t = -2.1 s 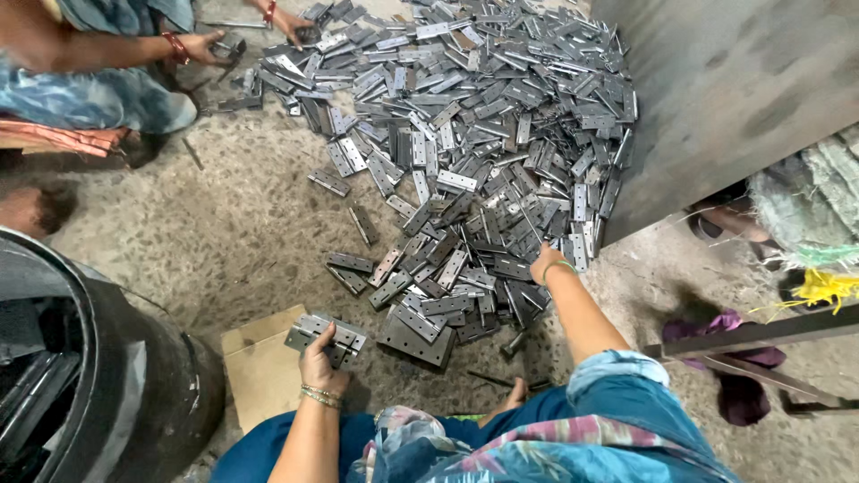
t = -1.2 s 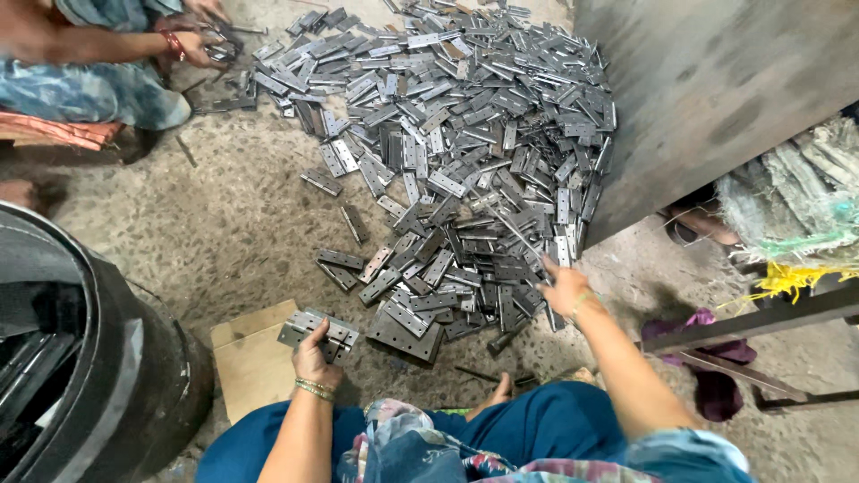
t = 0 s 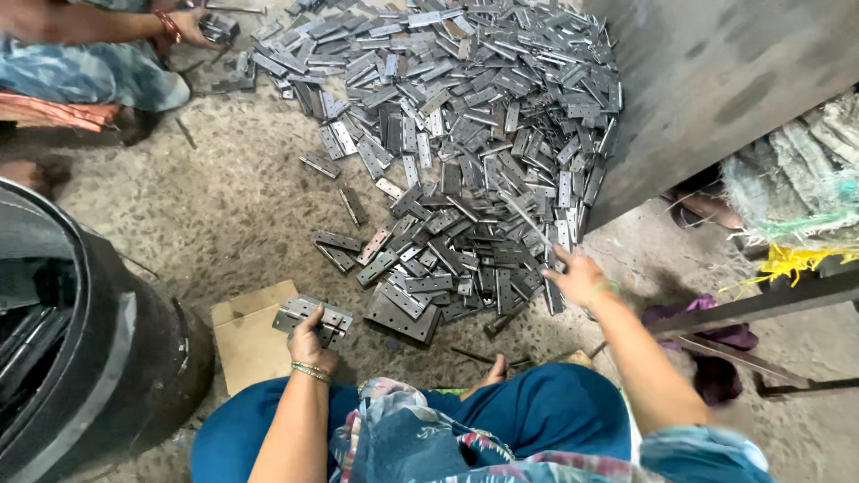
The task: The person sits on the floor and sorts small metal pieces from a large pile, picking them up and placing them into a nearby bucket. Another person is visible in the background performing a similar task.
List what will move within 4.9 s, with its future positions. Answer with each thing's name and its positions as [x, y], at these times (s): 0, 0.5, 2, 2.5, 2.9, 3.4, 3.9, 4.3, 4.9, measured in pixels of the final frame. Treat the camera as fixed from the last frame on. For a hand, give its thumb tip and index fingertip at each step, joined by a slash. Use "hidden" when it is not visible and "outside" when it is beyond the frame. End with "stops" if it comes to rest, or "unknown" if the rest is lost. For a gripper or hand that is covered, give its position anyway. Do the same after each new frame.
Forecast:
stack of steel hinges: [313, 321] [310, 321] [317, 321] [325, 317] [349, 321] [351, 308] [365, 317] [354, 308] [346, 317]
long thin hooked metal rod: [533, 227] [479, 230] [546, 304] [584, 305] stops
left hand: [319, 308]/[315, 307] [316, 307]/[311, 304] [327, 308]/[322, 304] [342, 317]/[330, 306] [343, 309]/[355, 308] [360, 307]/[367, 304] [354, 300]/[368, 296] [356, 303]/[361, 296] [334, 294]/[349, 292]
right hand: [546, 275]/[558, 247] [516, 281]/[510, 256] [617, 390]/[610, 348] [618, 383]/[632, 361] [467, 288]/[477, 280] [440, 279]/[449, 271] [430, 304]/[424, 306] [418, 324]/[418, 297] [435, 290]/[438, 280]

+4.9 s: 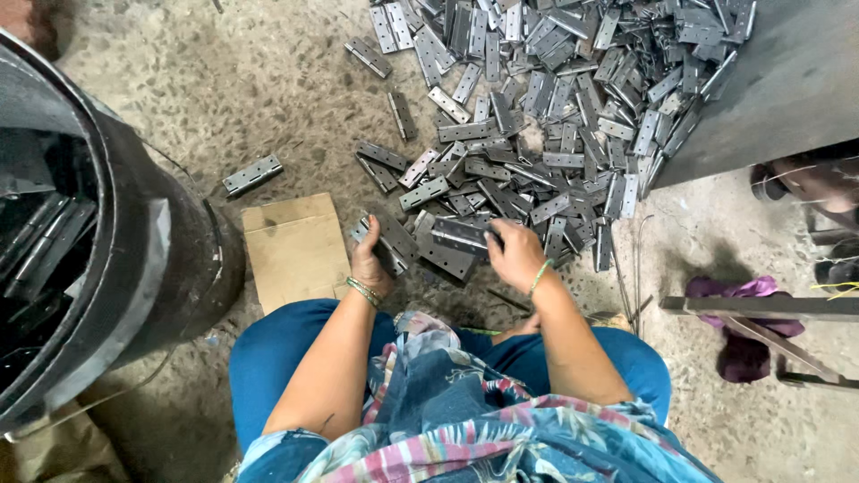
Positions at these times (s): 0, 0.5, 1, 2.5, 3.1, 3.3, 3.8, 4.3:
stack of steel hinges: [383, 244] [411, 251] [400, 241] [372, 245] [370, 246] [371, 248] [374, 241] [389, 239]
left hand: [373, 218]/[388, 217] [360, 231]/[407, 222] [392, 232]/[404, 228] [366, 232]/[380, 225] [363, 234]/[378, 228] [364, 233]/[373, 227] [365, 229]/[381, 224] [344, 224]/[397, 215]
right hand: [486, 233]/[489, 221] [410, 201]/[410, 222] [506, 223]/[506, 197] [463, 258]/[465, 256] [466, 256]/[468, 251] [473, 254]/[474, 248] [469, 258]/[474, 259] [449, 235]/[443, 213]

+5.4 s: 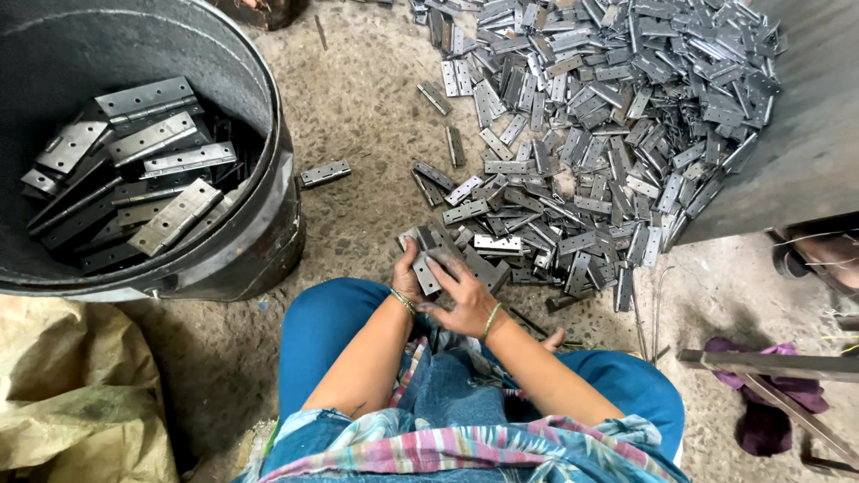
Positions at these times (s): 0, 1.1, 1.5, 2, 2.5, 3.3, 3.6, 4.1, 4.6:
stack of steel hinges: [429, 259] [441, 250] [438, 253] [469, 270] [473, 281] [471, 272] stops
large steel bolt: [569, 299] [569, 299] [569, 299] [569, 299] [569, 299] [593, 296] [602, 295] [482, 285] [498, 270]
left hand: [405, 238]/[438, 247] [451, 245]/[450, 239] [443, 247]/[448, 252] [485, 285]/[477, 269] [479, 294]/[478, 266] [481, 284]/[477, 259] [484, 280]/[480, 253] [482, 279]/[474, 253] [478, 286]/[478, 256]
right hand: [423, 310]/[427, 259] [513, 238]/[519, 223] [441, 313]/[437, 282] [472, 306]/[480, 267] [489, 303]/[489, 274] [563, 305]/[568, 316] [603, 318]/[594, 318] [490, 314]/[497, 313] [509, 312]/[510, 310]

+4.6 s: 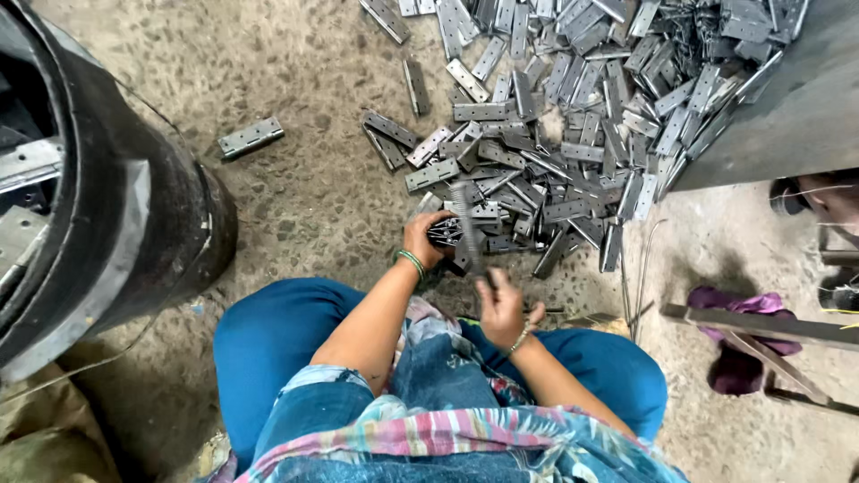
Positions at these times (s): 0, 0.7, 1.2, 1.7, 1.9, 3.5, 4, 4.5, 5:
stack of steel hinges: [446, 232] [447, 235] [446, 234] [435, 233] [404, 231] hidden outside outside outside
large steel bolt: [471, 239] [474, 238] [478, 237] [505, 221] [483, 246] [406, 262] stops
left hand: [452, 251]/[451, 218] [451, 248]/[449, 217] [452, 250]/[449, 222] [443, 248]/[437, 221] [424, 250]/[408, 235] unknown
right hand: [484, 286]/[485, 281] [480, 270]/[485, 271] [479, 282]/[479, 274] [506, 254]/[508, 257] [490, 261]/[501, 257] [471, 260]/[465, 249] [430, 259]/[430, 248] [422, 259]/[418, 237] [548, 244]/[553, 205]

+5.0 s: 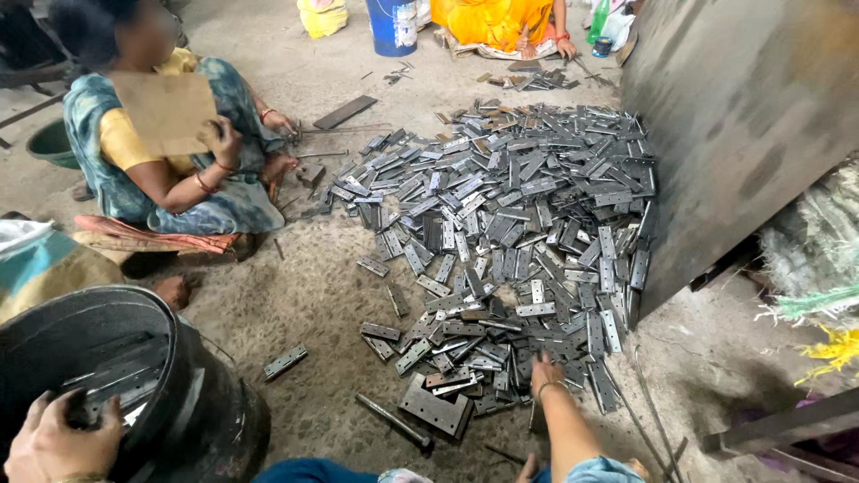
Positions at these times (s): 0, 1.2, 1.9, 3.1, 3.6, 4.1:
small stack of steel hinges: hidden [437, 371] [427, 382] [430, 411] [422, 387] [438, 407]
left hand: [107, 408]/[76, 409] [115, 398]/[89, 396] [119, 391]/[91, 387] unknown
right hand: [541, 384]/[533, 348] [433, 380]/[430, 378] [431, 395]/[432, 392] [437, 407]/[441, 399] [437, 396]/[437, 387] [445, 411]/[449, 407]

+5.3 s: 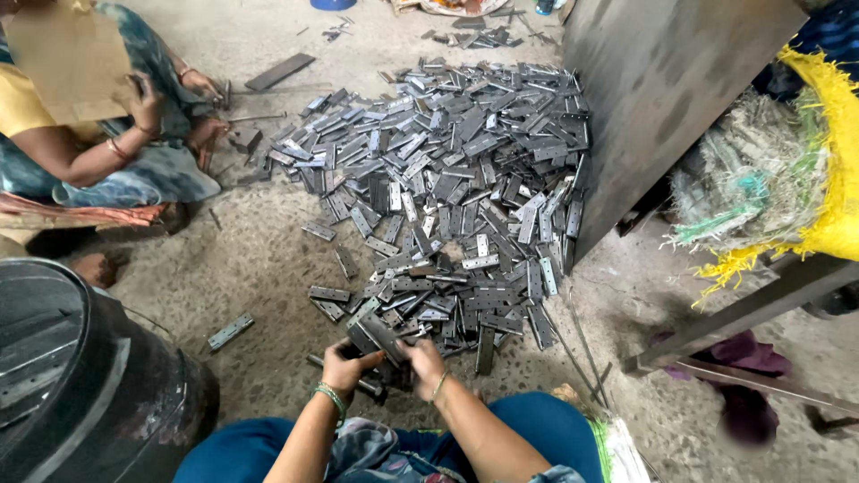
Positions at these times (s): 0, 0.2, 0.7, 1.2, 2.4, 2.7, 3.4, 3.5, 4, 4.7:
small stack of steel hinges: [376, 338] [372, 339] [342, 373] [332, 392] [319, 383] [328, 391] [335, 383] [338, 378] [328, 373] [346, 362]
left hand: [380, 357]/[376, 347] [379, 354]/[377, 340] [346, 375]/[342, 367] [334, 383]/[338, 380] [320, 371]/[323, 365] [331, 374]/[341, 369] [352, 377]/[347, 373] [354, 375]/[348, 371] [343, 366]/[331, 362] [351, 363]/[341, 351]
right hand: [397, 343]/[391, 344] [395, 343]/[391, 344] [428, 333]/[438, 328] [445, 320]/[447, 306] [397, 343]/[392, 345] [393, 351]/[391, 348] [382, 353]/[384, 352] [373, 366]/[373, 359] [366, 372]/[366, 358] [389, 340]/[378, 343]

